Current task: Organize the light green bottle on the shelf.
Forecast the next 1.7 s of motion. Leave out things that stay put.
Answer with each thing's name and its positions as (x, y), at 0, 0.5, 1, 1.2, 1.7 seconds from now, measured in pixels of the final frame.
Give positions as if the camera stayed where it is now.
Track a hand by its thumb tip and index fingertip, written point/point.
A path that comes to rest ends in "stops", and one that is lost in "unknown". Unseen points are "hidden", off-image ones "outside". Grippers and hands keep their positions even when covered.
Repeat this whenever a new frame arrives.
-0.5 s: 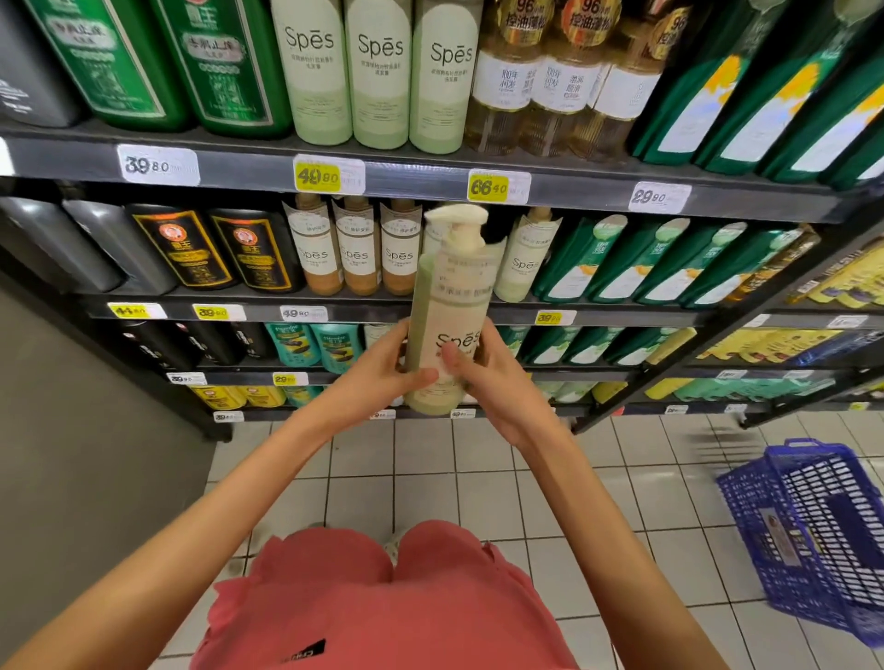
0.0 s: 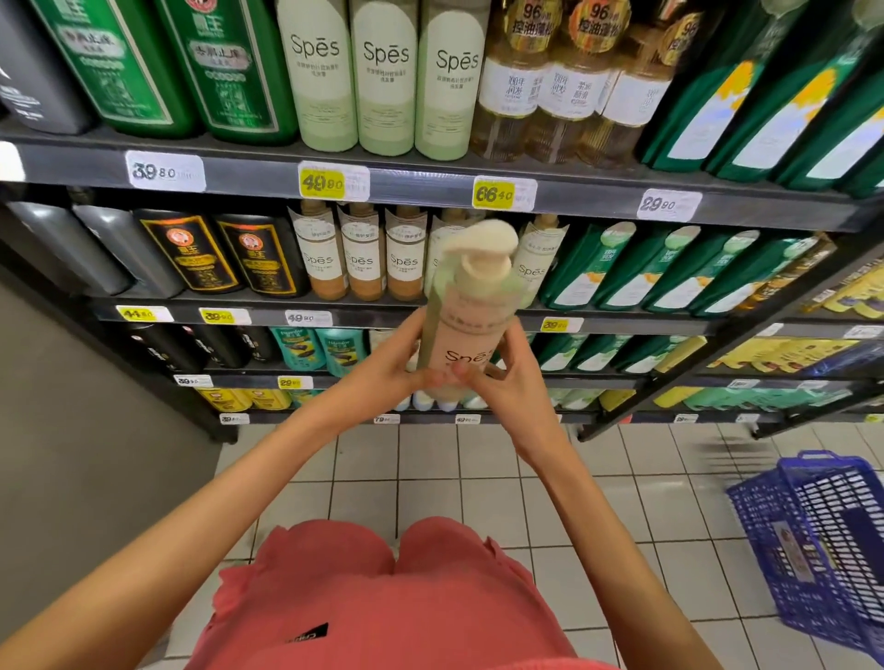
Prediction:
light green Spēs pump bottle: (468, 315) (487, 376) (489, 322) (487, 302) (489, 279)
left hand: (461, 369)/(463, 303) (484, 349)/(504, 374) (477, 352)/(475, 326) (475, 324)/(474, 308) (459, 293)/(469, 272)
right hand: (448, 364)/(470, 314) (481, 328)/(477, 368) (471, 334)/(490, 312) (469, 319)/(494, 288) (471, 288)/(509, 270)

